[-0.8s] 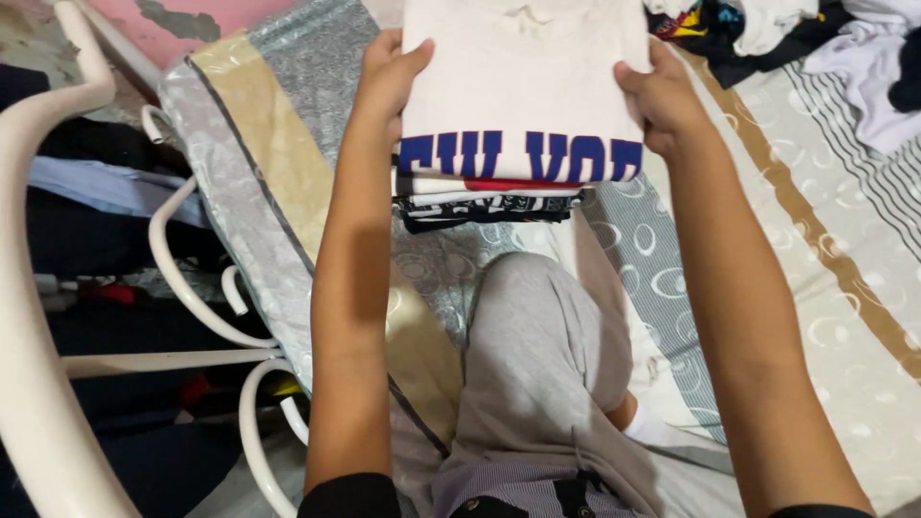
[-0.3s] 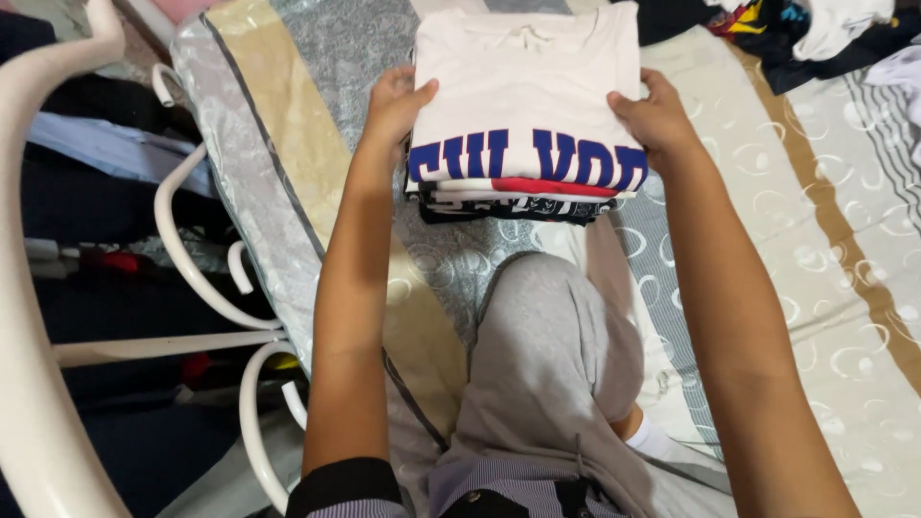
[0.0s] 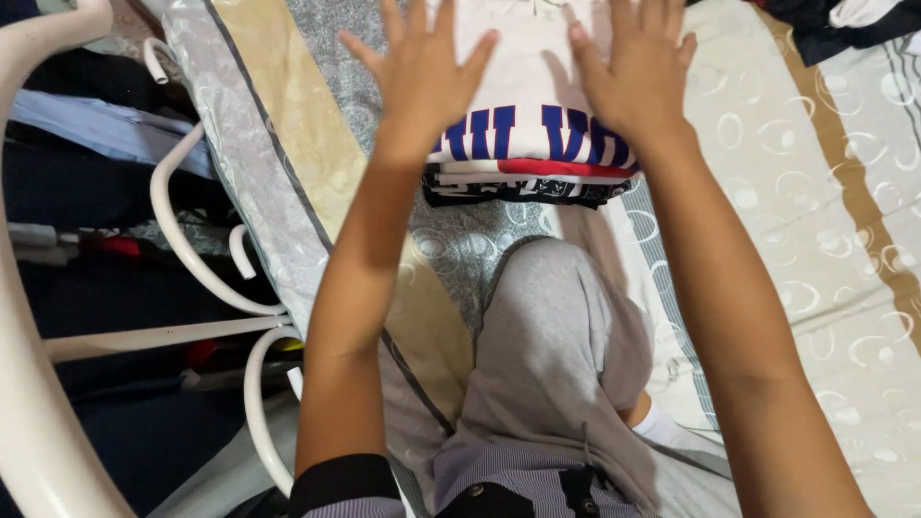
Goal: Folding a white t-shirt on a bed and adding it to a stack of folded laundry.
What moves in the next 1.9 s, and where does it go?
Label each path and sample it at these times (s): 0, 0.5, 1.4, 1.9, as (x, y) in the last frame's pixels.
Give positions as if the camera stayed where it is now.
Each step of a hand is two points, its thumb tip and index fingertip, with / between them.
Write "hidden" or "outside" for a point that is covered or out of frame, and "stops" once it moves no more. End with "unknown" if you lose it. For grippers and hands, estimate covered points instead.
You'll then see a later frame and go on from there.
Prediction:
left hand: (497, 28)/outside (520, 83)/(483, 39) (570, 57)/(565, 10) (570, 64)/(566, 14)
right hand: (579, 29)/outside (532, 85)/(563, 35) (518, 180)/(538, 120) (545, 187)/(546, 127)

